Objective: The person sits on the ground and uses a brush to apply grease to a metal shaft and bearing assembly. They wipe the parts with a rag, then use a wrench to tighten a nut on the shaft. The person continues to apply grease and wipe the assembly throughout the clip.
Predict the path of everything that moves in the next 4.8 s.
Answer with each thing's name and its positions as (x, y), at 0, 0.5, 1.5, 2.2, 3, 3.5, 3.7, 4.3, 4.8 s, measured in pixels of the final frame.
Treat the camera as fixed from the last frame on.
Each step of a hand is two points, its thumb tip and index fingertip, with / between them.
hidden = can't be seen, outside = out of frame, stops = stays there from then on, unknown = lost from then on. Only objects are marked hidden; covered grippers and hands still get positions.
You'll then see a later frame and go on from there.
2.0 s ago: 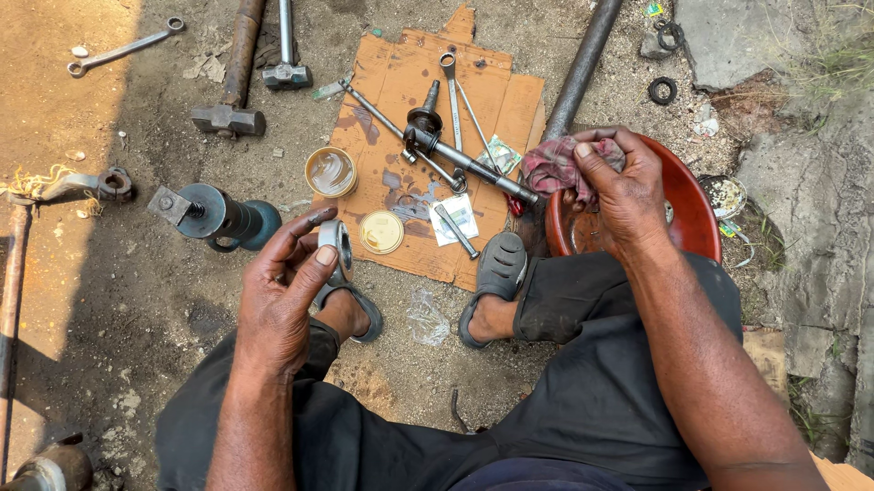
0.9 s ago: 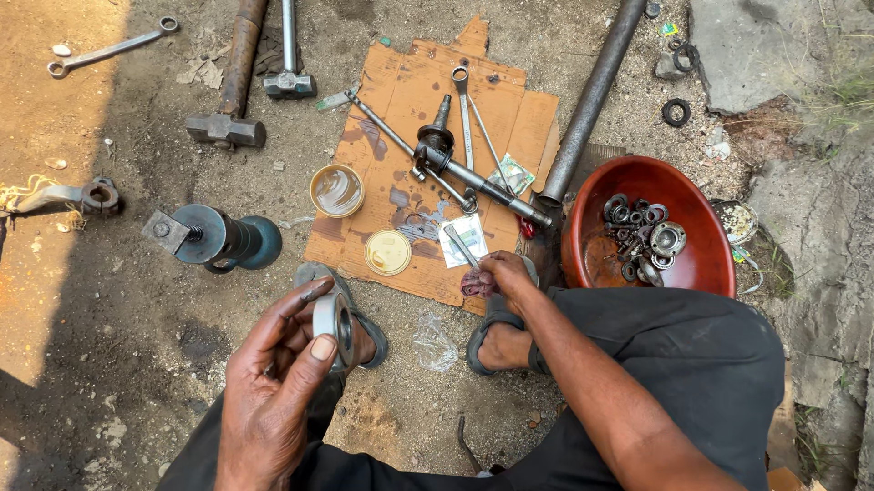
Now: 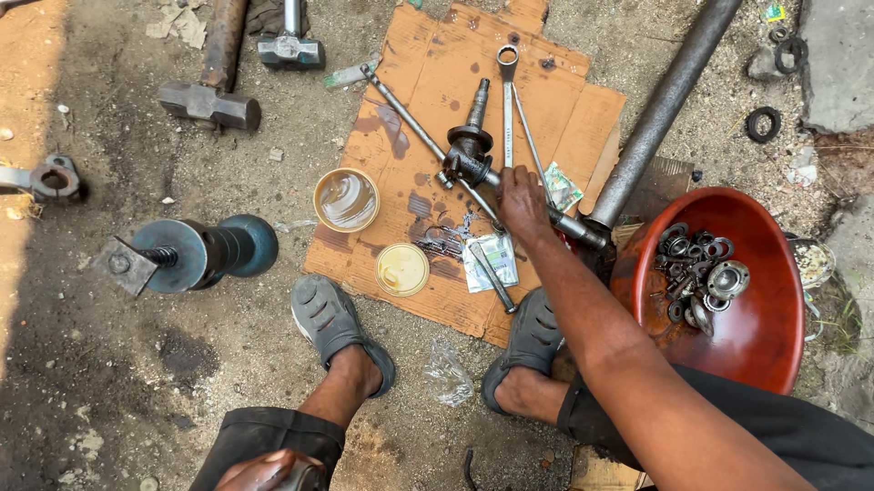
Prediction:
silver ring bearing: (300, 477) outside outside (509, 81) (502, 84) (498, 85) (521, 83) (501, 83) (491, 81)
dirty red rag: hidden hidden (581, 111) (538, 162) (495, 187) (495, 224) (493, 191) (483, 217) (468, 189)
steel spindle shaft: (503, 184) (514, 179) (528, 175) (503, 179) (472, 172) (466, 178) (472, 172) (459, 175) (454, 176)
left hand: (302, 457)/(326, 420) (299, 489)/(313, 416) outside/(336, 440) (494, 61)/(486, 23) (487, 66)/(479, 41) (479, 62)/(477, 43) (502, 60)/(496, 43) (479, 59)/(477, 45) (467, 63)/(467, 49)
right hand: (504, 196)/(504, 179) (540, 207)/(538, 192) (563, 150)/(564, 108) (528, 150)/(522, 123) (497, 174)/(485, 154) (495, 229)/(507, 207) (490, 189)/(500, 166) (482, 231)/(496, 200) (450, 195)/(466, 169)

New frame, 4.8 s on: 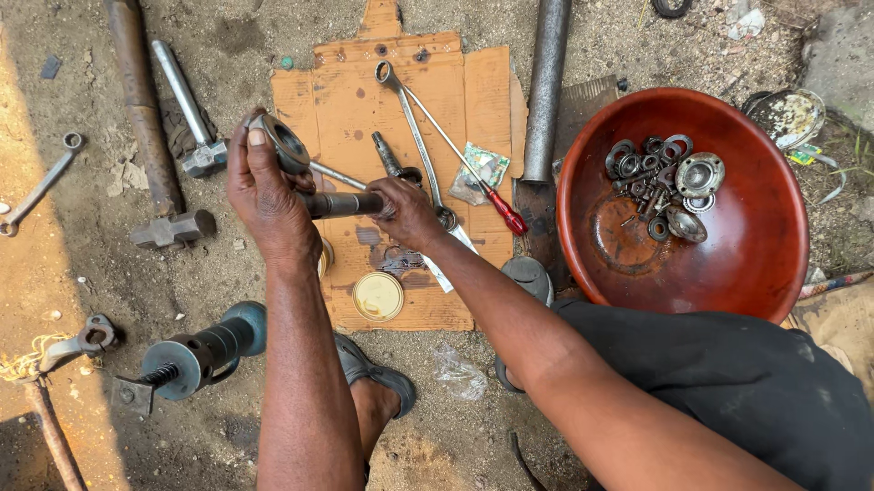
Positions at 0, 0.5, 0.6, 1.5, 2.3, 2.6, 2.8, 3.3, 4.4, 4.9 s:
silver ring bearing: (279, 142) (269, 150) (262, 154) (336, 123) (357, 49) (357, 49) (357, 49) (357, 49) (354, 46) (375, 103)
dirty red rag: (384, 206) (373, 206) (376, 206) (356, 138) (385, 107) (395, 115) (392, 111) (402, 196) hidden hidden
steel spindle shaft: (355, 205) (342, 208) (342, 209) (374, 208) (347, 217) (348, 214) (345, 214) (346, 227) (326, 226) (320, 220)
left hand: (256, 136)/(266, 116) (243, 146)/(255, 125) (238, 148)/(250, 128) (322, 182)/(324, 163) (296, 209)/(305, 198) (297, 208)/(309, 198) (298, 208)/(310, 199) (288, 202)/(296, 188) (279, 230)/(278, 214) (279, 227)/(284, 211)
right hand: (372, 218)/(371, 190) (361, 215)/(363, 198) (369, 214)/(370, 196) (371, 139)/(359, 124) (387, 123)/(380, 88) (405, 125)/(385, 90) (401, 119)/(381, 84) (391, 172)/(379, 162) (389, 93)/(371, 71) (397, 119)/(375, 104)

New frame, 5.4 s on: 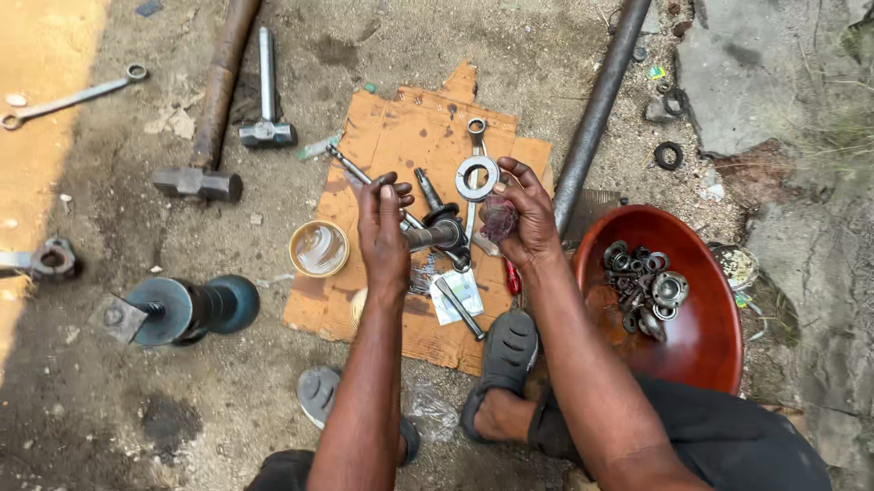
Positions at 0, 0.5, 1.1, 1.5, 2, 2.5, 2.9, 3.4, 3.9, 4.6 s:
silver ring bearing: (477, 177) (487, 205) (475, 186) (470, 176) (473, 205) (483, 207) (478, 211) (477, 212) (489, 206) (475, 221)
dirty red rag: (497, 218) (506, 246) (492, 235) (465, 240) (465, 226) (470, 227) (470, 231) (470, 237) (469, 242) (467, 247)
steel spindle shaft: (426, 237) (447, 244) (464, 241) (452, 230) (453, 218) (442, 211) (448, 211) (453, 209) (474, 190) (475, 197)
left hand: (386, 191)/(395, 177) (433, 203)/(430, 179) (481, 206)/(458, 162) (469, 184)/(453, 149) (460, 235)/(453, 162) (476, 236)/(463, 176) (480, 238)/(459, 181) (475, 216)/(456, 189) (494, 194)/(472, 172) (499, 196)/(473, 176)
right hand: (496, 186)/(501, 161) (512, 213)/(505, 186) (507, 196)/(497, 187) (441, 244)/(457, 202) (444, 231)/(467, 192) (452, 221)/(468, 188) (444, 231)/(475, 184) (450, 241)/(466, 181) (458, 228)/(467, 168) (457, 245)/(479, 195)

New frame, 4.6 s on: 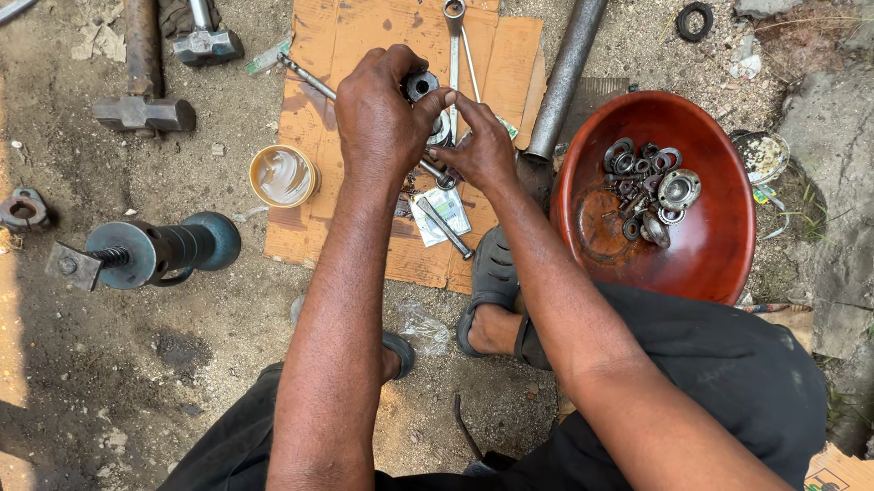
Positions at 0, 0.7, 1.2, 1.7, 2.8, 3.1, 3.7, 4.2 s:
steel spindle shaft: (425, 98) (422, 100) (423, 98) (415, 105) hidden hidden hidden (427, 127)
left hand: (454, 94)/(418, 71) (453, 98)/(417, 74) (453, 101)/(418, 79) (448, 111)/(412, 89) (425, 65)/(395, 58) (431, 70)/(413, 48) (431, 66)/(401, 49) (421, 46)/(404, 49)
right hand: (429, 159)/(449, 96) (418, 152)/(436, 121) (422, 143)/(437, 123) (426, 143)/(443, 138) (412, 159)/(425, 133) (412, 156)/(428, 128) (410, 161)/(421, 134) (418, 210)/(449, 174)

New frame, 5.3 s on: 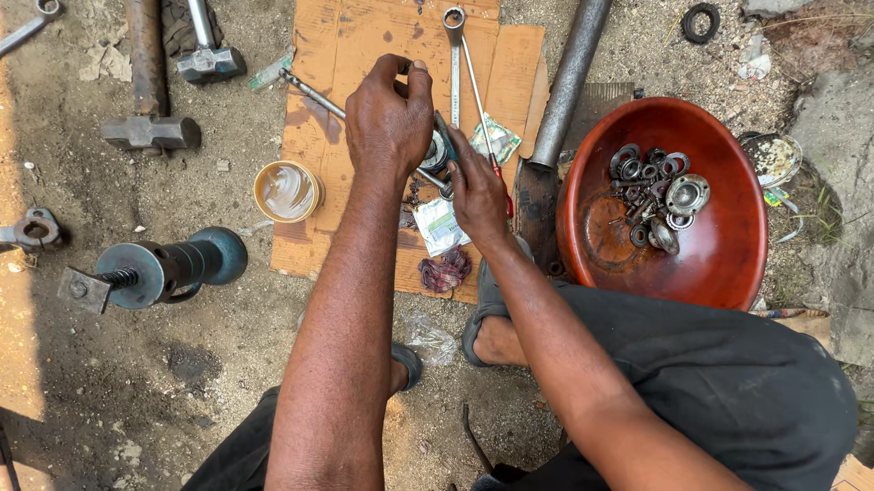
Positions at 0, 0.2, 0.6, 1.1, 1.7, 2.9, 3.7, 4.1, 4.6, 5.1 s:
long steel bolt: (447, 142) (444, 155) (430, 178) (443, 138) (423, 176) (426, 178) (413, 213) (435, 193) (437, 148) (430, 180)
left hand: (417, 66)/(409, 75) (414, 68)/(407, 77) (414, 71)/(406, 79) (414, 67)/(408, 77) (406, 75)/(399, 84) (401, 86)/(393, 92) (400, 81)/(392, 89) (402, 78)/(393, 83) stops
right hand: (451, 166)/(455, 129) (449, 180)/(452, 147) (423, 189)/(434, 187) (446, 165)/(450, 133) (426, 196)/(431, 187) (428, 191)/(438, 187) (420, 220)/(433, 221) (438, 199)/(452, 208) (444, 155)/(457, 173) (443, 187)/(453, 197)

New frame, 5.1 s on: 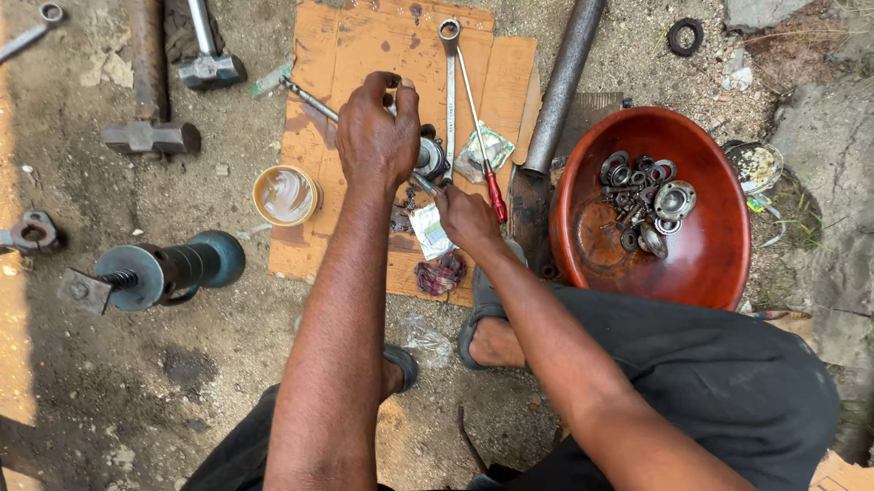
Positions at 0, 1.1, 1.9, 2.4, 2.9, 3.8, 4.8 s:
long steel bolt: (426, 185) (432, 188) (410, 207) (449, 156) (402, 212) (451, 186) (446, 159)
left hand: (406, 84)/(394, 86) (419, 75)/(408, 77) (417, 78)/(407, 85) (418, 75)/(406, 80) (422, 70)/(411, 79) (418, 72)/(408, 78) (413, 77)/(403, 84)
right hand: (438, 191)/(448, 202) (441, 192)/(452, 200) (419, 208)/(436, 207) (453, 179)/(451, 185) (406, 218)/(415, 215) (451, 200)/(460, 208) (456, 169)/(461, 180)

